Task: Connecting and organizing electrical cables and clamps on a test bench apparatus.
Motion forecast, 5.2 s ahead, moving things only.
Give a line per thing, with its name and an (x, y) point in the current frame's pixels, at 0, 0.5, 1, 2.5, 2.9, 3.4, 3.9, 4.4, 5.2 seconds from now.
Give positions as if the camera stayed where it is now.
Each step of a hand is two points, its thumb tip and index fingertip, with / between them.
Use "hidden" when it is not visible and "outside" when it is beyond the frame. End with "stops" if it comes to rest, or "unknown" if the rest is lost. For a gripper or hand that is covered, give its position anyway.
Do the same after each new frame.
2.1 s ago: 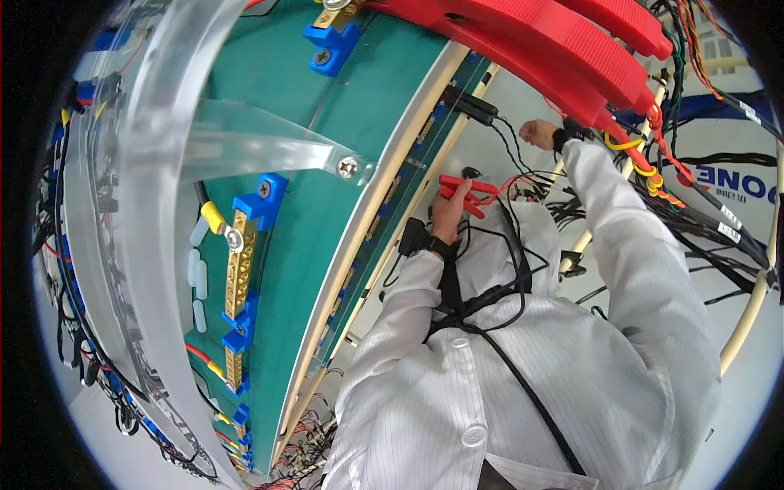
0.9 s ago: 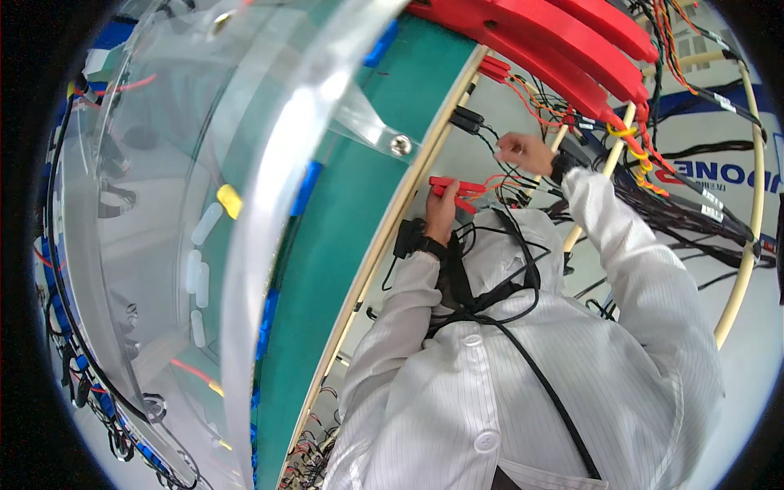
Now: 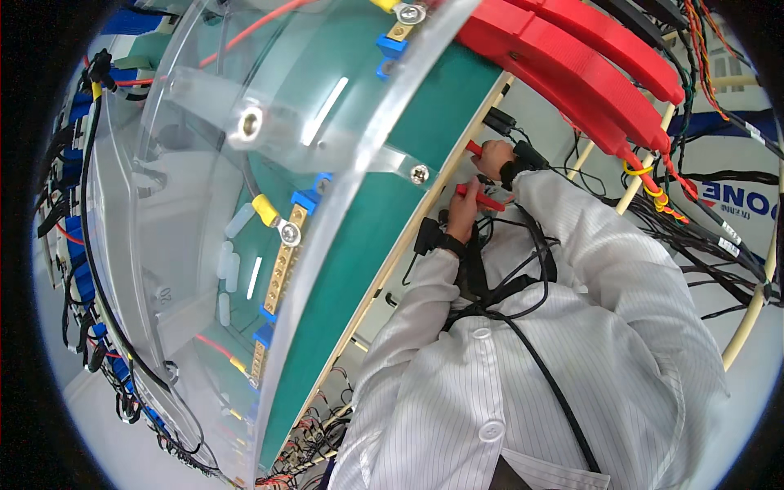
red alligator clamp: (481, 198) (482, 198) (477, 176) (470, 154) stops
left hand: (472, 178)/(480, 185) (471, 181)/(480, 188) (464, 154)/(480, 161) (544, 222)/(543, 213) (516, 219)/(527, 213) (492, 197)/(488, 191) (445, 255)/(449, 244) (536, 194)/(530, 178) (539, 191)/(544, 200)
right hand: (472, 160)/(487, 156) (467, 152)/(478, 147) (493, 186)/(486, 196) (625, 102)/(610, 95) (611, 107)/(597, 105) (600, 117)/(592, 112) (539, 138)/(535, 138) (526, 108)/(514, 111) (510, 182)/(503, 181)

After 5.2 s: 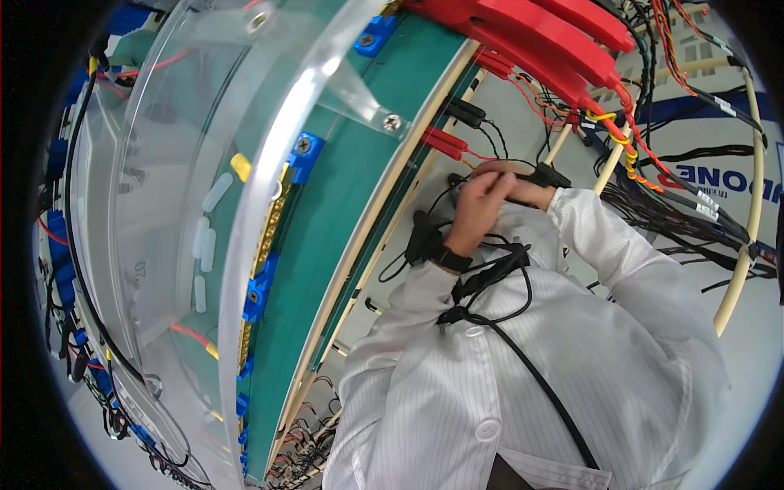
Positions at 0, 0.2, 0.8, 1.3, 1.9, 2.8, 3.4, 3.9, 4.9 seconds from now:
left hand: (512, 178)/(517, 186) (488, 176)/(497, 184) (481, 170)/(489, 180) (487, 155)/(484, 147) (487, 144)/(482, 138) (488, 163)/(487, 159) (500, 181)/(492, 171) (487, 182)/(488, 176) (368, 310)/(369, 300)
right hand: (483, 174)/(476, 174) (484, 182)/(471, 178) (496, 217)/(495, 185) (547, 140)/(547, 125) (506, 127)/(506, 119) (503, 120)/(498, 120) (494, 148)/(498, 135) (510, 131)/(511, 123) (399, 311)/(373, 285)

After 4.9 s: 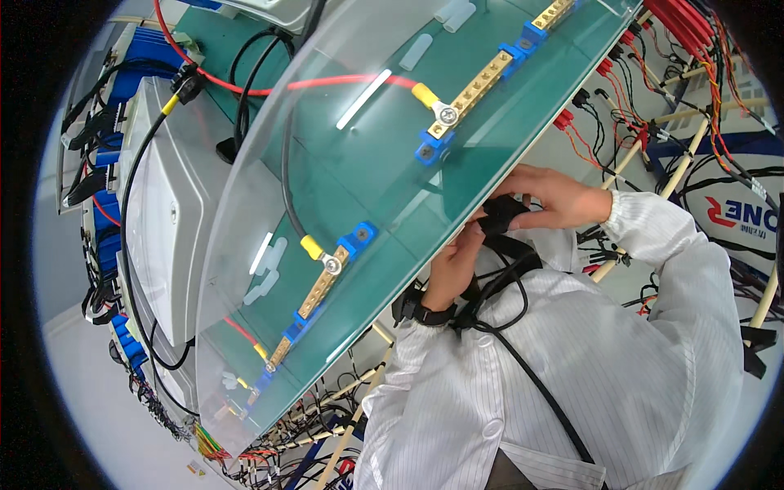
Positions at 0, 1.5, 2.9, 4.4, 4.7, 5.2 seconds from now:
black alligator clamp: hidden hidden hidden (651, 466) (649, 420) (662, 329)
black alligator clamp: hidden hidden (718, 442) (681, 323) (665, 311) (641, 277)
left hand: (481, 229)/(485, 217) (510, 267)/(511, 257) (554, 280)/(563, 267) (634, 243)/(659, 206) (607, 259)/(633, 216) (644, 278)/(653, 245)
right hand: (519, 230)/(497, 198) (498, 218)/(492, 166) (583, 195)/(590, 177) (684, 330)/(702, 257) (662, 300)/(685, 240) (636, 308)/(668, 235)

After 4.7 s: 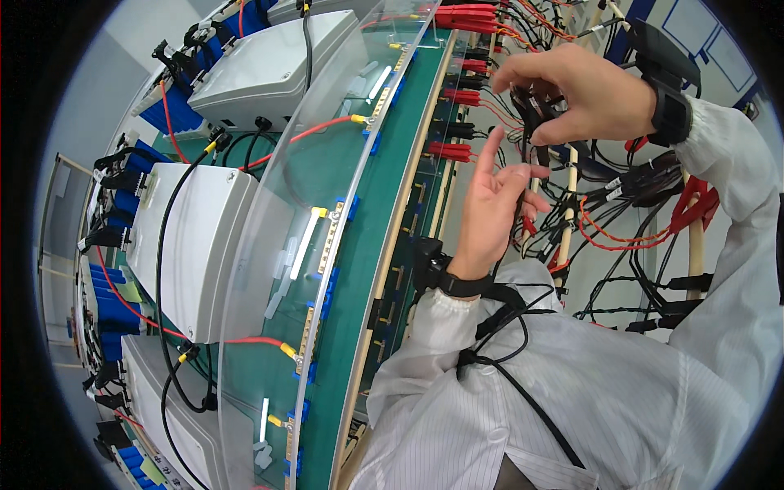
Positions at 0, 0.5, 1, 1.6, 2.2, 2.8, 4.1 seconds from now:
black alligator clamp: (529, 103) (519, 108) (557, 137) (489, 104) (496, 100) (438, 63) (446, 66)
black alligator clamp: (539, 122) (524, 136) (556, 157) (484, 125) (503, 163) (475, 150) (477, 88)
left hand: (510, 158)/(513, 135) (548, 157)/(537, 137) (534, 164)/(543, 137) (507, 123)/(521, 117) (512, 153)/(502, 131) (483, 139)/(504, 143) (501, 90)/(512, 129)
right hand: (539, 127)/(510, 88) (520, 134)/(498, 94) outside (548, 105)/(527, 69) (510, 124)/(517, 119) (450, 87)/(479, 88) (526, 81)/(532, 138)

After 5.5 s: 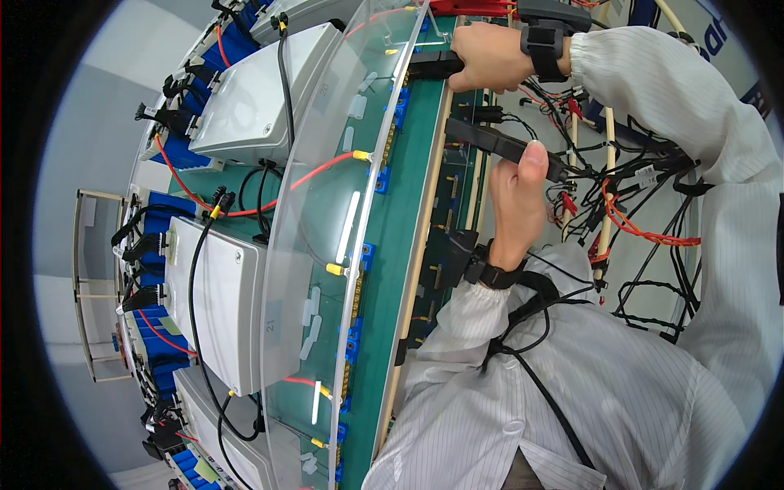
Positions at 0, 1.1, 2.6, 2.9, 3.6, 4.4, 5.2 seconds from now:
black alligator clamp: (500, 145) (452, 80) (446, 86) stops
red alligator clamp: (733, 228) (733, 228) (733, 228) (737, 214) (670, 236) (484, 138) (414, 124)
red alligator clamp: (742, 235) (742, 235) (742, 235) (741, 232) (603, 189) (483, 228) (485, 199)
left hand: (530, 140)/(528, 184) (460, 59)/(507, 77) (638, 207)/(639, 203) (617, 335)/(621, 325) (619, 200)/(608, 165) (517, 218)/(529, 219) (521, 205)/(537, 213)
right hand: (455, 84)/(482, 76) (487, 68)/(520, 104) unknown

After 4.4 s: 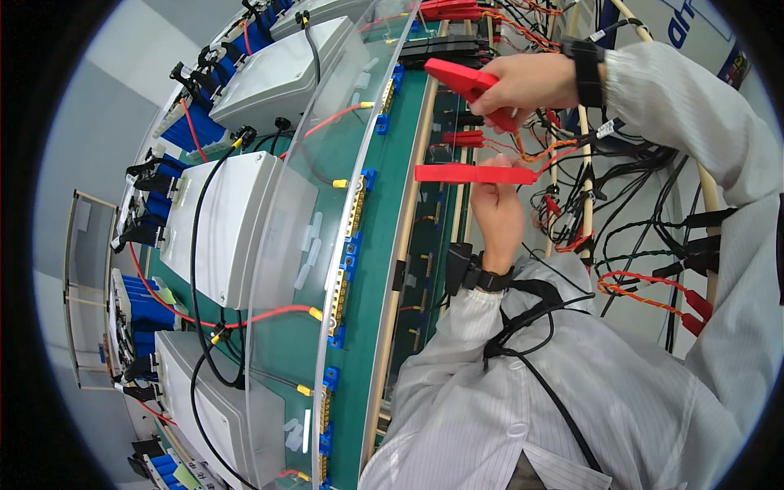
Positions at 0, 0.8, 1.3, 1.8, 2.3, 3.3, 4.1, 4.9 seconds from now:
red alligator clamp: (472, 88) (415, 88) (441, 83) (441, 83) (441, 83) (441, 83) hidden hidden
red alligator clamp: (475, 175) (475, 153) (453, 107) (457, 108) (444, 99) (449, 95) hidden hidden
left hand: (505, 160)/(515, 166) (506, 149)/(522, 162) (492, 105)/(513, 138) (493, 112)/(513, 137) (472, 83)/(501, 96) (539, 238)/(537, 219) (490, 250)/(494, 256) (494, 246)/(497, 250)
right hand: (472, 108)/(489, 114) (421, 105)/(445, 78) (498, 86)/(526, 143) (501, 83)/(521, 138) (491, 75)/(517, 124) (414, 269)/(426, 275) (580, 157)/(580, 153) (603, 215)/(603, 206)

